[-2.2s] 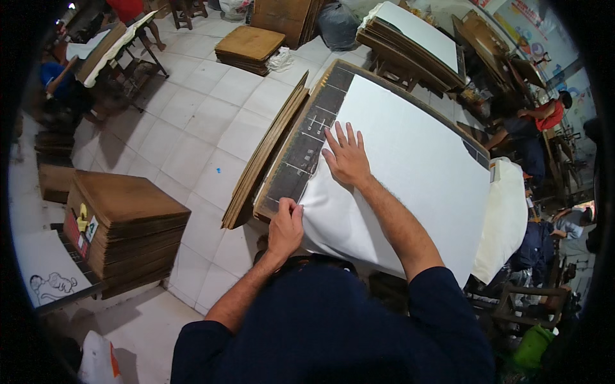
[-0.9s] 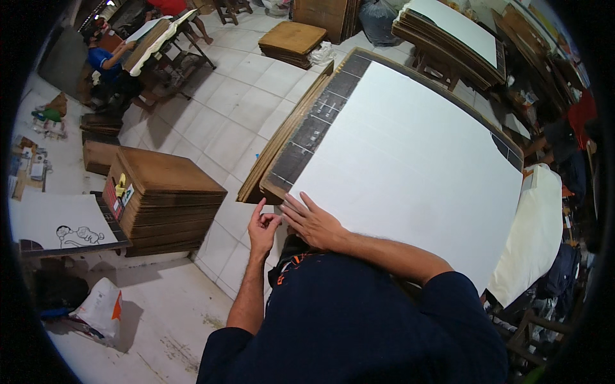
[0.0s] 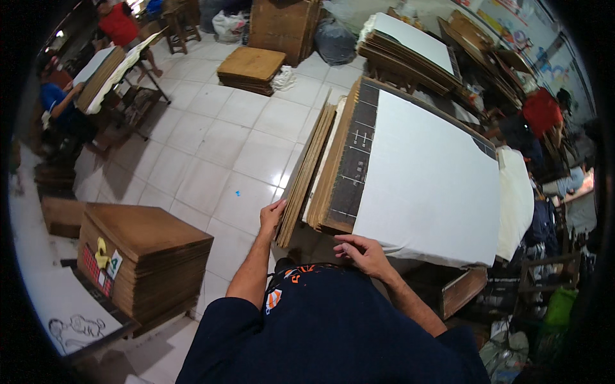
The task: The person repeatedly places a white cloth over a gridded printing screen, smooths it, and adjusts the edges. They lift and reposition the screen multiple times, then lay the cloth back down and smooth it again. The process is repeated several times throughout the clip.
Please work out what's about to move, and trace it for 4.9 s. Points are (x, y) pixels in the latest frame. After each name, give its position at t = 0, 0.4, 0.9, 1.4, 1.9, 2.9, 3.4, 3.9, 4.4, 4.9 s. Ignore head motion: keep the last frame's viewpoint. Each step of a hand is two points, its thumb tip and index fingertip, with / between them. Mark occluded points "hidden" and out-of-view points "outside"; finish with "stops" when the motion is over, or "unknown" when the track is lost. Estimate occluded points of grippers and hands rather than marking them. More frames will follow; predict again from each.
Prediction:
dark gridded printing board: (300, 163) (296, 158) (261, 200) (268, 220) (310, 129) (409, 173) (413, 176) (395, 173) (391, 165) (393, 170)
left hand: (285, 200)/(284, 199) (270, 200)/(270, 183) (244, 293)/(241, 274) (263, 313)/(261, 303) (234, 226)/(222, 223) (259, 166)/(266, 171) (272, 159)/(272, 164) (272, 172)/(263, 160) (279, 175)/(267, 163) (322, 115)/(321, 112)
right hand: (345, 246)/(337, 238) (334, 248)/(328, 239) (290, 193)/(289, 200) (277, 200)/(275, 197) (402, 185)/(398, 146) (432, 253)/(430, 245) (427, 253)/(422, 247) (422, 267)/(411, 279) (481, 245)/(479, 250) (481, 251)/(481, 255)

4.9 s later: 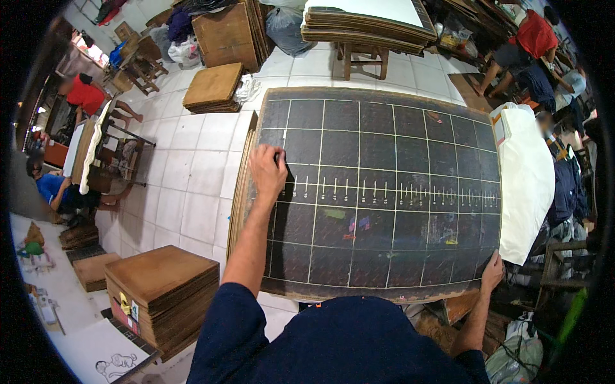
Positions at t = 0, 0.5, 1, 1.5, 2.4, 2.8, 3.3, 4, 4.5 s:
left hand: (281, 152)/(279, 150) (279, 133)/(279, 131) (278, 132)/(279, 132) (276, 136)/(275, 133) (275, 139)/(276, 139) (276, 141)/(274, 137) (277, 136)/(274, 135) (269, 174)/(269, 165) (275, 169)/(275, 166)

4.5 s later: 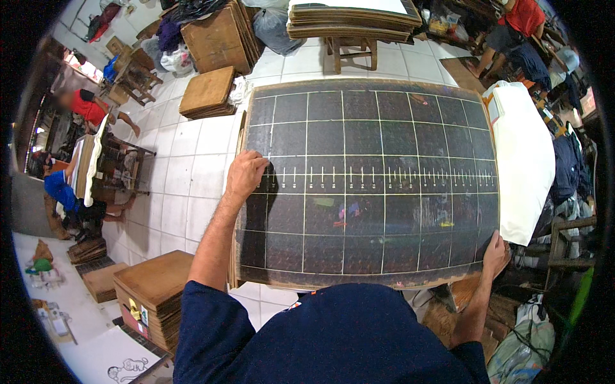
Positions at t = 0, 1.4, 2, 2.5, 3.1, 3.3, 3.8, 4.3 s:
dark gridded printing board: (370, 179) (372, 179) (373, 176) (368, 172) (389, 171) stops
left hand: (266, 164)/(265, 161) (267, 153)/(265, 154) (201, 189)/(201, 185) (202, 281)/(199, 283) (258, 303)/(256, 305) (272, 302)/(270, 300) (379, 298)/(374, 295) (477, 259)/(471, 255)
right hand: (497, 231)/(497, 233) (496, 230)/(496, 233) (494, 227)/(493, 230) (496, 222)/(495, 221) (476, 286)/(477, 282) (485, 268)/(486, 265) (498, 229)/(498, 228) (498, 228)/(500, 222)

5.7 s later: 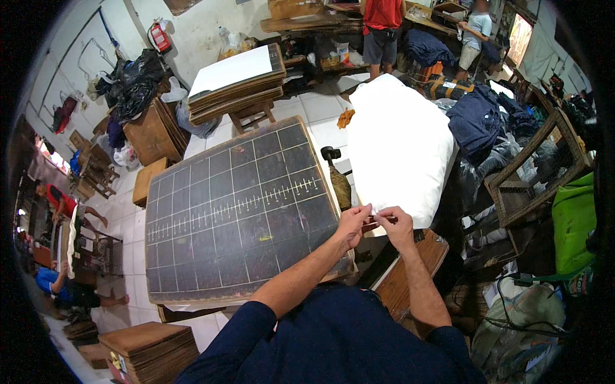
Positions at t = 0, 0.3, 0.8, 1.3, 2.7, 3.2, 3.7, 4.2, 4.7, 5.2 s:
white cloth panel: (399, 149) (400, 150) (407, 156) (401, 147) (283, 244) (252, 265) (207, 263) (204, 198) (230, 210) (234, 246)
left hand: (370, 206)/(373, 211) (372, 206)/(371, 214) (361, 222)/(358, 209) (376, 182)/(377, 174) (193, 313)/(197, 301) (132, 307)/(140, 303) (85, 278)/(91, 271) (79, 210)/(83, 203) (149, 246)/(155, 245) (134, 266)/(142, 267)
right hand: (379, 216)/(382, 213) (384, 214)/(383, 215) (482, 167)/(480, 166) (411, 199)/(385, 208) (349, 247)/(343, 237) (338, 279)/(330, 276) (373, 234)/(360, 225) (340, 115)/(331, 110) (332, 171)/(337, 168) (387, 204)/(381, 200)

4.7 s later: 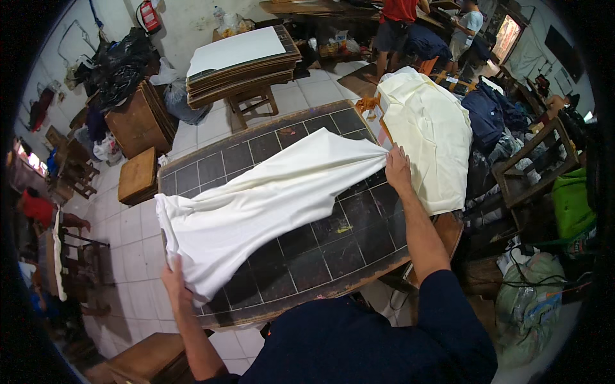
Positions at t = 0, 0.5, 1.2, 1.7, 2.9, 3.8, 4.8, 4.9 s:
white cloth panel: (269, 202) (291, 243) (219, 105) (249, 148) (273, 182) (276, 205) (283, 216) (284, 217)
left hand: (170, 257)/(175, 255) (157, 288)/(165, 287) (76, 132)/(88, 123) (147, 180)/(161, 188) (193, 251)/(183, 242) (209, 297)/(199, 289) (218, 317)/(204, 308) (217, 318)/(203, 308)
right hand: (387, 157)/(389, 155) (447, 188)/(440, 184) (442, 38)/(428, 35) (404, 125)/(396, 124) (419, 162)/(423, 172) (434, 195)/(435, 203) (437, 213)/(437, 218) (436, 213)/(437, 218)

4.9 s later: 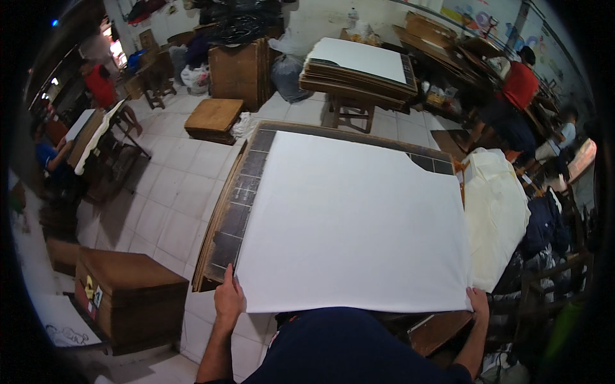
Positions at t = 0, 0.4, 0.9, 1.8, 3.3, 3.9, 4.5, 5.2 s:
white cloth panel: (354, 226) (362, 230) (355, 223) (331, 219) (332, 219) (343, 228) (359, 240) (390, 242)
left hand: (236, 280)/(229, 264) (233, 278)/(224, 263) (231, 288)/(213, 274) (236, 290)/(219, 285) (240, 258)/(237, 261) (231, 275)/(224, 270) (214, 262)/(204, 254) (384, 296)/(402, 276)
right hand: (468, 288)/(465, 292) (467, 288)/(463, 292) (465, 280)/(468, 279) (305, 170)/(303, 150) (254, 251)/(249, 226) (248, 277)/(241, 253) (348, 263)/(347, 239) (405, 314)/(401, 314)

